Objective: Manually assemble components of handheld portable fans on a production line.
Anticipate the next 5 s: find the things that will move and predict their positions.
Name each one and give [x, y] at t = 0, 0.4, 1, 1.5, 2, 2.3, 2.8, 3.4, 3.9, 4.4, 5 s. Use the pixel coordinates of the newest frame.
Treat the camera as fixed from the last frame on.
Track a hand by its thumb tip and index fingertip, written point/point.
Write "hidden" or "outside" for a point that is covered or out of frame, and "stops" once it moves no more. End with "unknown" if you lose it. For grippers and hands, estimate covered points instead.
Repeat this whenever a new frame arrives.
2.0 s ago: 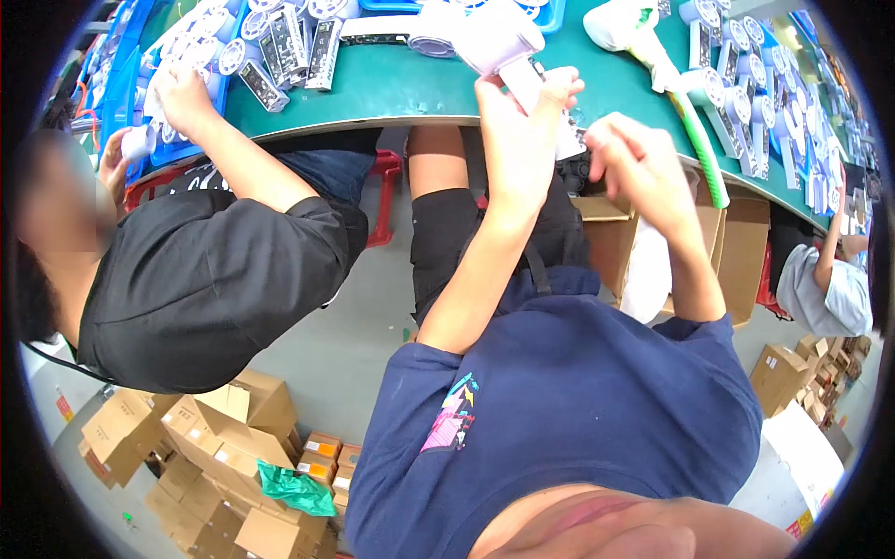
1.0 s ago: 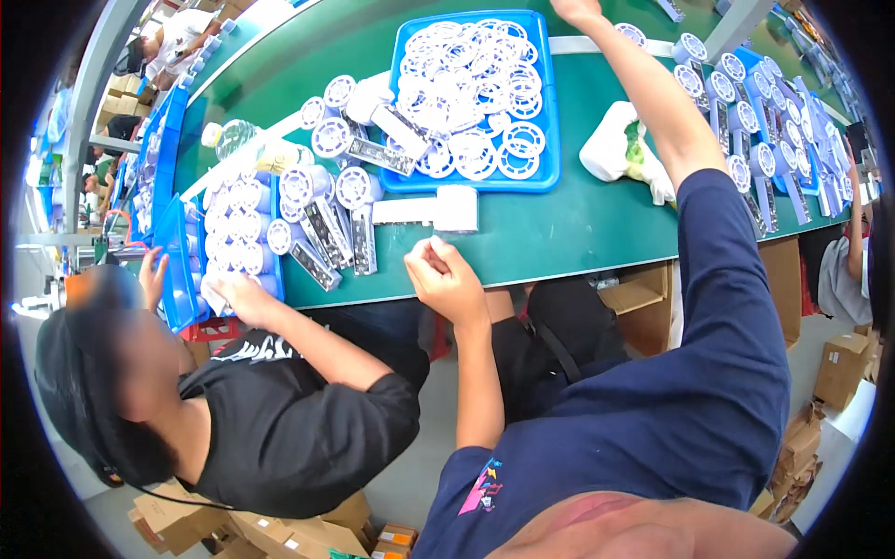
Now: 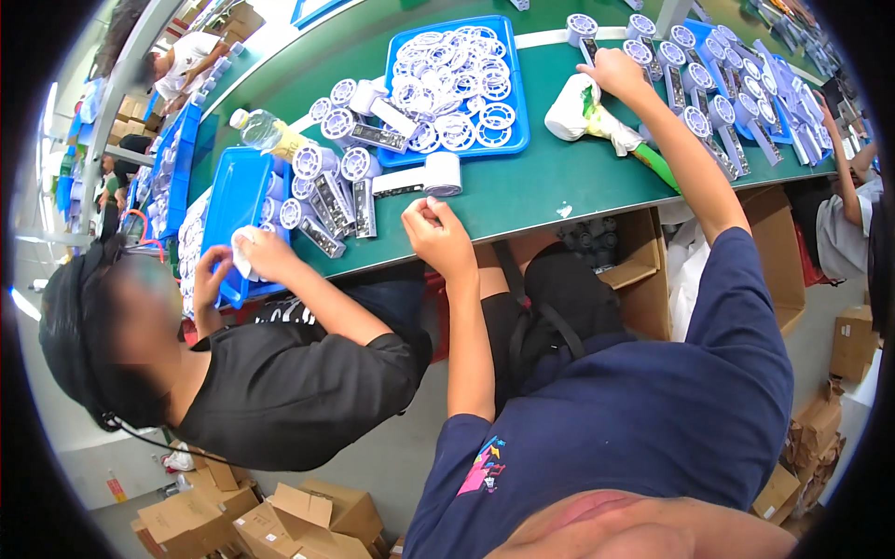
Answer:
lavender handheld fan: [586, 41] [558, 41] [485, 239] [510, 249] [520, 241] [520, 233] [525, 225] [523, 225] [523, 222] [515, 231] [530, 224]
round fan grille ring: hidden hidden hidden hidden [455, 112] [488, 128] [515, 198] [520, 198] [513, 200] [504, 209] [563, 177]
left hand: [432, 200]/[428, 202] [488, 216]/[484, 213] [495, 244]/[502, 241] [516, 253]/[521, 263] [524, 247]/[528, 260] [511, 244]/[526, 245] [526, 238]/[532, 238] [527, 244]/[530, 245] [513, 244]/[527, 244] [503, 254]/[516, 250] [521, 239]/[537, 236]
right hand: [585, 66]/[600, 65] [572, 79]/[590, 72] [510, 147]/[505, 140] [450, 119]/[435, 109] [450, 123]/[442, 110] [493, 137]/[483, 126] [533, 216]/[520, 199] [528, 216]/[521, 197] [518, 149]/[512, 135] [524, 106]/[526, 106] [564, 188]/[571, 154]

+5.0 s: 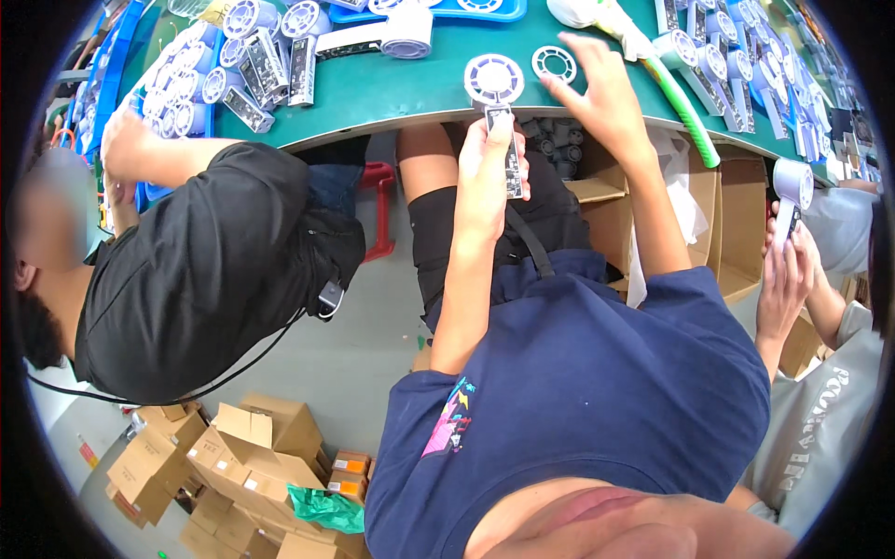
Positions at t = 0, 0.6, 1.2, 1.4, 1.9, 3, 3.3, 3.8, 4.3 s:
lavender handheld fan: [499, 112] [517, 116] [516, 117] [517, 116] [509, 118] [522, 122] [516, 119] [518, 115] [516, 107]
wrapped mallet with green handle: [638, 48] [638, 48] [638, 48] [638, 48] [638, 48] [638, 48] [638, 48] [604, 45] [613, 107]
round fan grille ring: [554, 64] [515, 70] [509, 83] [510, 82] [506, 84] [517, 88] [514, 86] [517, 86] [516, 79]
left hand: [496, 120]/[513, 121] [497, 119]/[523, 125] [481, 120]/[527, 118] [482, 119]/[527, 122] [480, 117]/[523, 130] [494, 121]/[527, 139] [493, 116]/[524, 132] [513, 111]/[530, 136] [520, 102]/[526, 137]
right hand: [553, 76]/[568, 42] [506, 97]/[526, 45] [496, 107]/[521, 61] [499, 107]/[522, 60] [547, 74]/[573, 29] [509, 111]/[516, 57] [562, 64]/[576, 17] [587, 40]/[601, 33] [601, 115]/[602, 113]

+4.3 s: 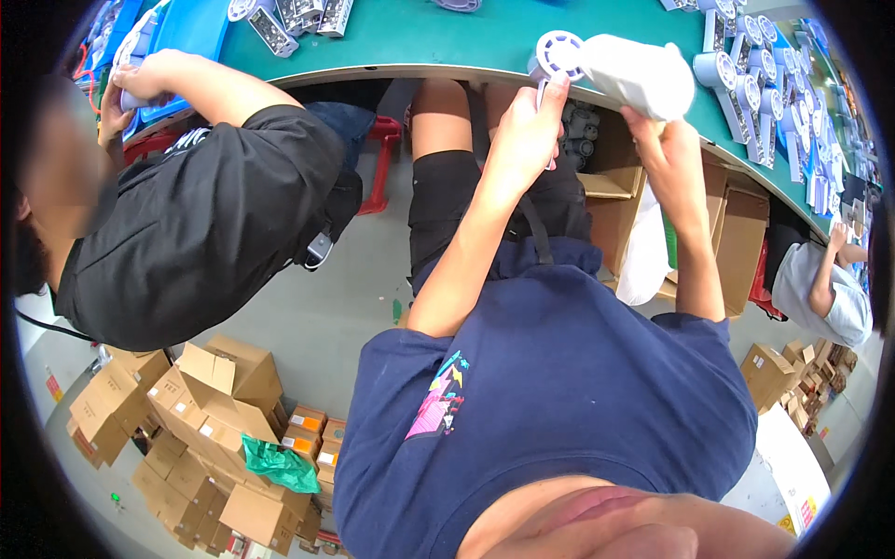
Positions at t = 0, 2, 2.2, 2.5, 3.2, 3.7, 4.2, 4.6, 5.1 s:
lavender handheld fan: [554, 81] [512, 69] [522, 61] [535, 58] [541, 54] [573, 83] [595, 37] [612, 6] hidden
wrapped mallet with green handle: [649, 106] [590, 64] [638, 75] [656, 107] [696, 71] [679, 45] [686, 54] [719, 81] [719, 81]
round fan grille ring: [561, 55] hidden hidden hidden [560, 41] [580, 20] outside outside hidden
left hand: [562, 76]/[556, 113] [532, 85]/[511, 70] [511, 79]/[500, 67] [539, 80]/[524, 58] [537, 80]/[515, 54] [560, 89]/[567, 96] [564, 21]/[599, 49] [630, 30]/outside [413, 5]/[403, 7]
right hand: [639, 109]/[638, 109] [604, 48]/[626, 24] [646, 79]/[639, 41] [646, 116]/[642, 73] outside [659, 44]/[677, 30] [665, 51]/[679, 34] [606, 51]/[621, 35] outside

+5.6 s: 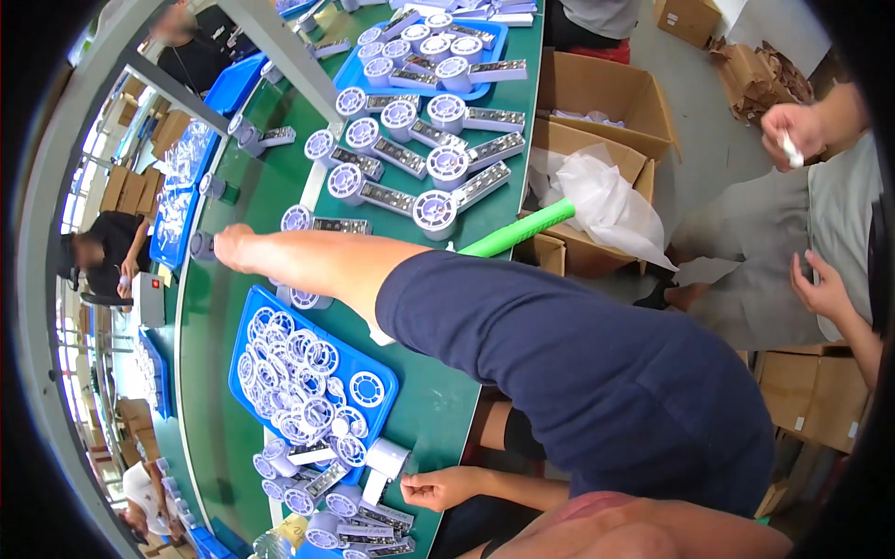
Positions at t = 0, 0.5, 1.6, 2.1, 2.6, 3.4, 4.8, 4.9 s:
lavender handheld fan: [316, 295] [316, 295] [327, 278] [407, 428] [460, 457] [468, 443] stops
left hand: [405, 469]/[403, 465] [403, 468]/[403, 464] [397, 449]/[397, 448] [460, 421]/[434, 412] [479, 418]/[472, 416] [472, 421]/[490, 417] [466, 420]/[475, 410] [465, 420]/[475, 410]
right hand: [228, 258]/[230, 258] [240, 258]/[240, 249] [346, 249]/[339, 227] [450, 343]/[448, 370] [513, 417]/[506, 399] [337, 372]/[325, 375] [336, 379]/[323, 371] [337, 385]/[323, 379]

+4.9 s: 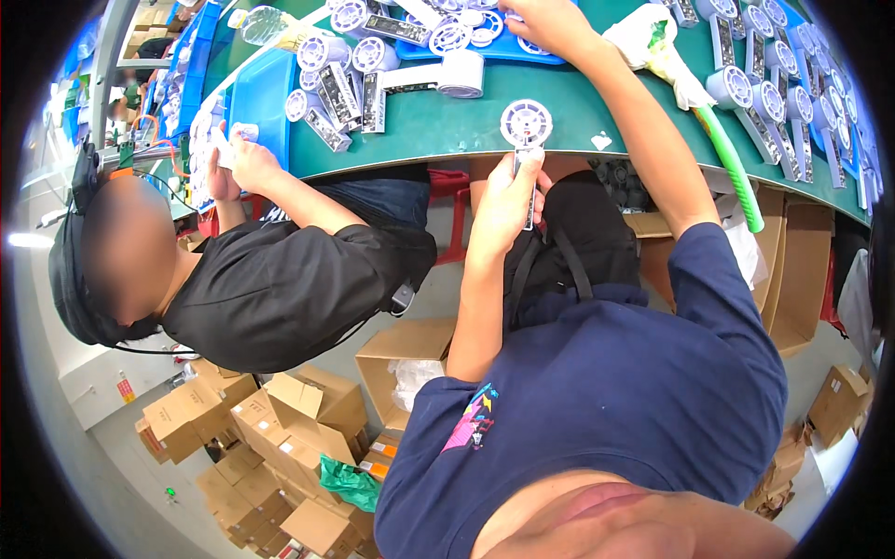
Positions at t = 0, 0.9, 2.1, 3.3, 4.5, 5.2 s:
lavender handheld fan: [526, 151] [556, 145] [568, 152] [545, 151] [543, 162] [549, 161]
round fan grille ring: hidden [566, 115] [569, 126] [601, 109] [555, 135] [559, 132]
left hand: [536, 152]/[543, 163] [566, 149]/[567, 167] [580, 163]/[580, 172] [541, 155]/[560, 160] [538, 157]/[545, 180] [543, 151]/[553, 176]
right hand: [506, 19]/[503, 6] [572, 122]/[567, 98] [581, 133]/[574, 110] [617, 114]/[634, 87] [570, 156]/[544, 110] [578, 156]/[544, 109]

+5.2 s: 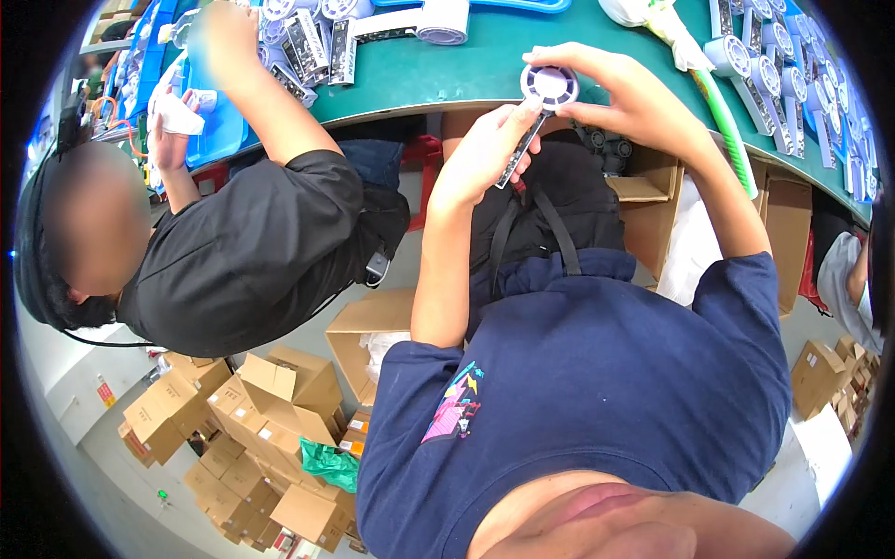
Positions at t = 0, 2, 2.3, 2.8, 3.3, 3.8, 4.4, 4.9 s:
lavender handheld fan: [537, 115] [550, 100] [538, 109] [551, 98] [551, 111] [563, 99] [548, 98] [517, 100]
wrapped mallet with green handle: [685, 50] [683, 64] [656, 48] [558, 15] [655, 133] [680, 160] [648, 75] [656, 15]
round fan grille ring: [550, 84] [564, 79] [552, 89] [565, 77] [570, 76] [575, 75] [560, 75] hidden
left hand: [533, 103]/[541, 131] [552, 121]/[550, 129] [540, 127]/[543, 128] [551, 120]/[544, 134] [564, 125]/[549, 132] [562, 123]/[548, 132] [550, 120]/[546, 127] [480, 97]/[544, 105]
right hand: [572, 109]/[537, 57] [632, 56]/[644, 54] [605, 55]/[610, 33] [535, 41]/[563, 26] [631, 136]/[611, 75] [642, 155]/[638, 129] [620, 82]/[628, 57] [641, 16]/outside

